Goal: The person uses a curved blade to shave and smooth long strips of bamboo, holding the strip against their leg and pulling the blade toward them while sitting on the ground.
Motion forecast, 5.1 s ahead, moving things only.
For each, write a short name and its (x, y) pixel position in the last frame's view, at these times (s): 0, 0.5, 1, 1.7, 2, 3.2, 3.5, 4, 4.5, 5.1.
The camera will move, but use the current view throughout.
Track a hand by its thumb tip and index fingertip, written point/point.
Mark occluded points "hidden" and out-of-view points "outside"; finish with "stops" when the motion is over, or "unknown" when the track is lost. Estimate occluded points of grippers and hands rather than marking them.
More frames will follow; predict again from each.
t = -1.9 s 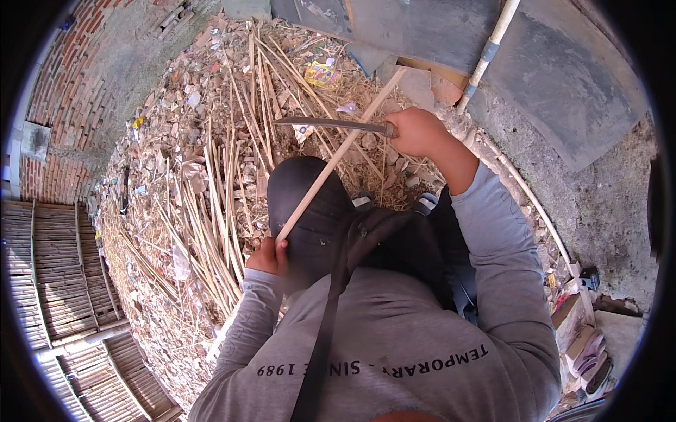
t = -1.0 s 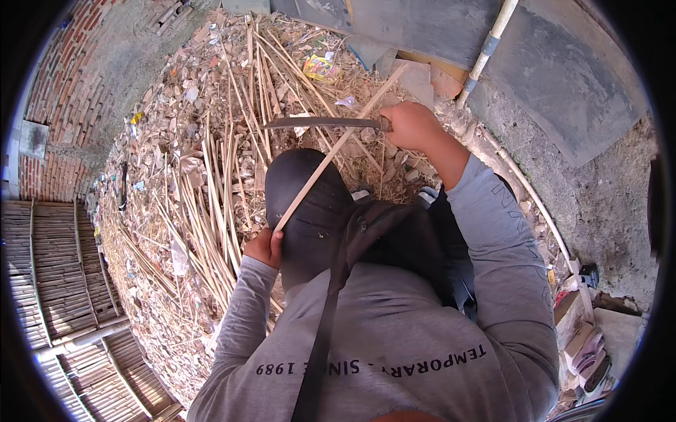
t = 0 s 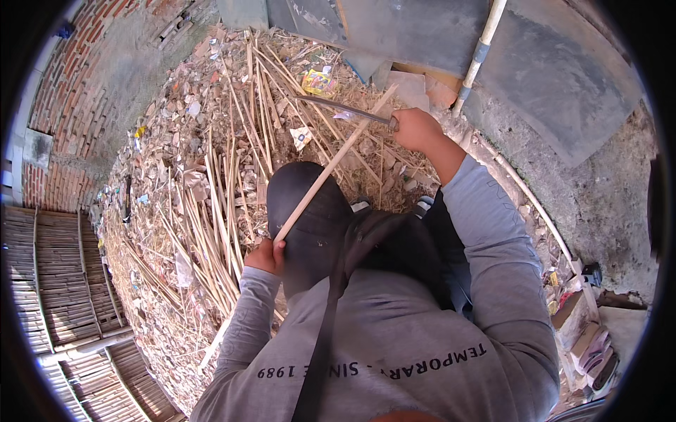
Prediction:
curved machete blade: (351, 109) (352, 107) (347, 112) (323, 162) (334, 122) (326, 151) (347, 102) (354, 94) (378, 81) (371, 86)
long thin bamboo strip: (308, 195) (306, 197) (301, 204) (301, 203) (296, 207) (293, 211) (287, 211) (286, 211) (288, 211) (291, 217)
left hand: (281, 243)/(271, 251) (278, 243)/(270, 251) (274, 252)/(265, 260) (272, 258)/(266, 265) (270, 262)/(261, 264) (262, 264)/(256, 271) (258, 266)/(252, 273) stops
right hand: (399, 134)/(393, 125) (405, 130)/(400, 122) (399, 133)/(394, 124) (388, 143)/(380, 132) (395, 135)/(387, 124) (390, 142)/(387, 132) (403, 126)/(399, 117) (406, 121)/(403, 111) (411, 113)/(413, 100) (406, 117)/(414, 106)

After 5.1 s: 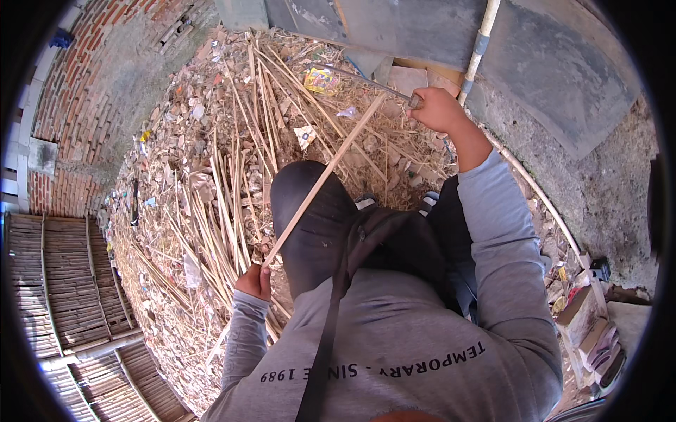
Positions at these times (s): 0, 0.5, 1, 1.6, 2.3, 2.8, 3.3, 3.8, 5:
curved machete blade: (372, 82) (398, 51) (417, 48) (427, 46) (406, 45) (319, 166) (344, 100) (345, 105) (332, 122)
long thin bamboo strip: (297, 215) (301, 215) (303, 217) (301, 217) (288, 215) (305, 203) (305, 206) (304, 201) (308, 200)
left hand: (266, 268)/(262, 276) (263, 272)/(258, 276) (265, 273)/(259, 278) (264, 275)/(260, 280) (262, 272)/(262, 279) (279, 261)/(283, 273) (281, 256)/(278, 266) (277, 255)/(276, 263) (280, 251)/(277, 257)
right hand: (409, 113)/(416, 101) (398, 98)/(403, 96) (403, 89)/(408, 87) (409, 83)/(412, 81) (411, 89)/(422, 82) (373, 167)/(376, 152) (387, 134)/(386, 128) (389, 134)/(387, 125) (385, 144)/(383, 136)

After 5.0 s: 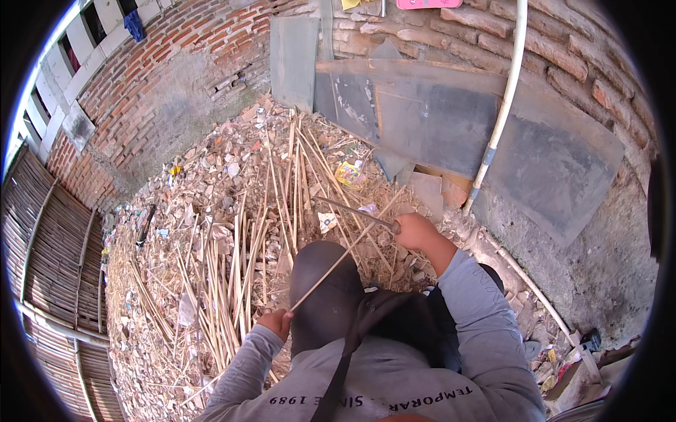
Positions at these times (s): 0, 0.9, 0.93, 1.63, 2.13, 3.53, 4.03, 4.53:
curved machete blade: (359, 212) (348, 219) (344, 228) (371, 200) (340, 237) (366, 200) (358, 207) (349, 223)
right hand: (399, 237)/(399, 231) (401, 232)/(399, 225) (401, 233)/(399, 226) (411, 226)/(409, 219) (395, 242)/(393, 236) (404, 228)/(402, 218) (404, 231)/(402, 221) (405, 232)/(402, 224)

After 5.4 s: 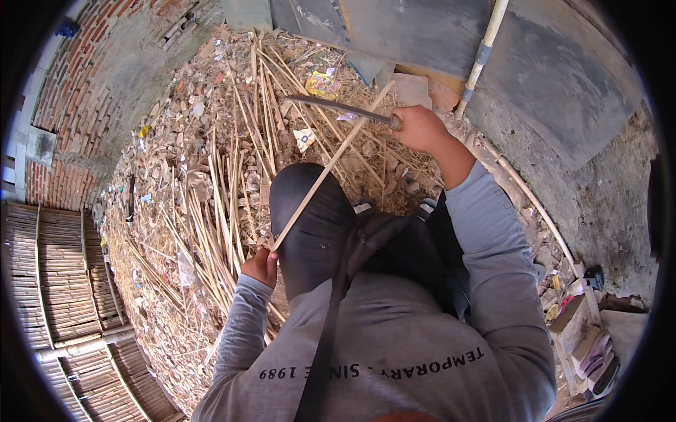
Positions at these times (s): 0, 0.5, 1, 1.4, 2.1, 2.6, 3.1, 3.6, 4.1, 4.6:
curved machete blade: (344, 107) (380, 92) (331, 140) (329, 138) (341, 124) (321, 153) (352, 115) (352, 110) (321, 143) (328, 133)
right hand: (396, 133)/(399, 122) (406, 123)/(412, 112) (391, 151)/(387, 143) (389, 153)/(386, 145) (394, 148)/(389, 141) (387, 154)/(384, 148) (388, 147)/(387, 136) (393, 141)/(394, 135) (382, 152)/(379, 141) (390, 147)/(390, 137)

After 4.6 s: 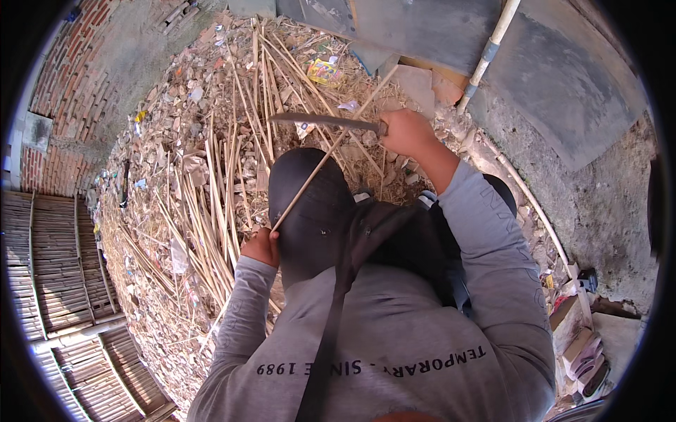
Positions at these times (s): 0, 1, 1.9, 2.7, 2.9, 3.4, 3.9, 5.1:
curved machete blade: (330, 120) (379, 85) (337, 116) (348, 115) (324, 151) (360, 106) (347, 103) (373, 73)
long thin bamboo strip: (304, 186) (301, 193) (314, 186) (309, 201) (307, 202) (309, 195) stops
left hand: (274, 232)/(268, 240) (264, 238)/(262, 248) (287, 227)/(282, 234) (276, 239)/(271, 252) (276, 241)/(272, 253) (276, 240)/(272, 247) (274, 242)/(267, 248) (269, 241)/(265, 244)
right hand: (393, 137)/(392, 127) (414, 118)/(415, 110) (390, 143)/(389, 136) (394, 146)/(390, 141) (390, 152)/(386, 146) (402, 136)/(399, 128) (398, 132)/(397, 125) (417, 109)/(418, 103)

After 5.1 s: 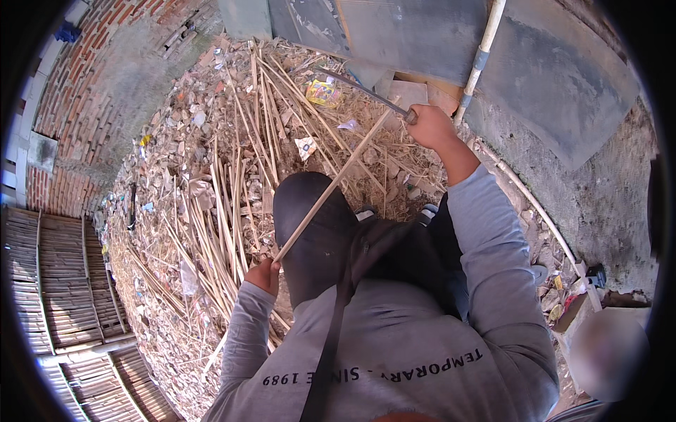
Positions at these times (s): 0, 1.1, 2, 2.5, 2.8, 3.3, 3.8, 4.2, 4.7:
curved machete blade: (369, 92) (322, 170) (330, 95) (358, 73) (367, 65) (310, 177) (322, 161) (310, 164) (304, 157)
long thin bamboo strip: (312, 212) (313, 205) (319, 198) (314, 213) (314, 216) (322, 182) (331, 177) (327, 175) (323, 175)
left hand: (277, 261)/(273, 264) (284, 251)/(281, 262) (290, 247)/(282, 253) (276, 287)/(265, 276) (275, 289)/(269, 291) (287, 264)/(283, 269) (286, 261)/(280, 268) stops
right hand: (414, 125)/(414, 119) (387, 159)/(382, 150) (367, 150)/(365, 143) (375, 131)/(375, 125) (384, 115)/(388, 104) (370, 167)/(370, 154) (376, 175)/(376, 168) (370, 170)/(367, 167) (366, 168)/(365, 161)

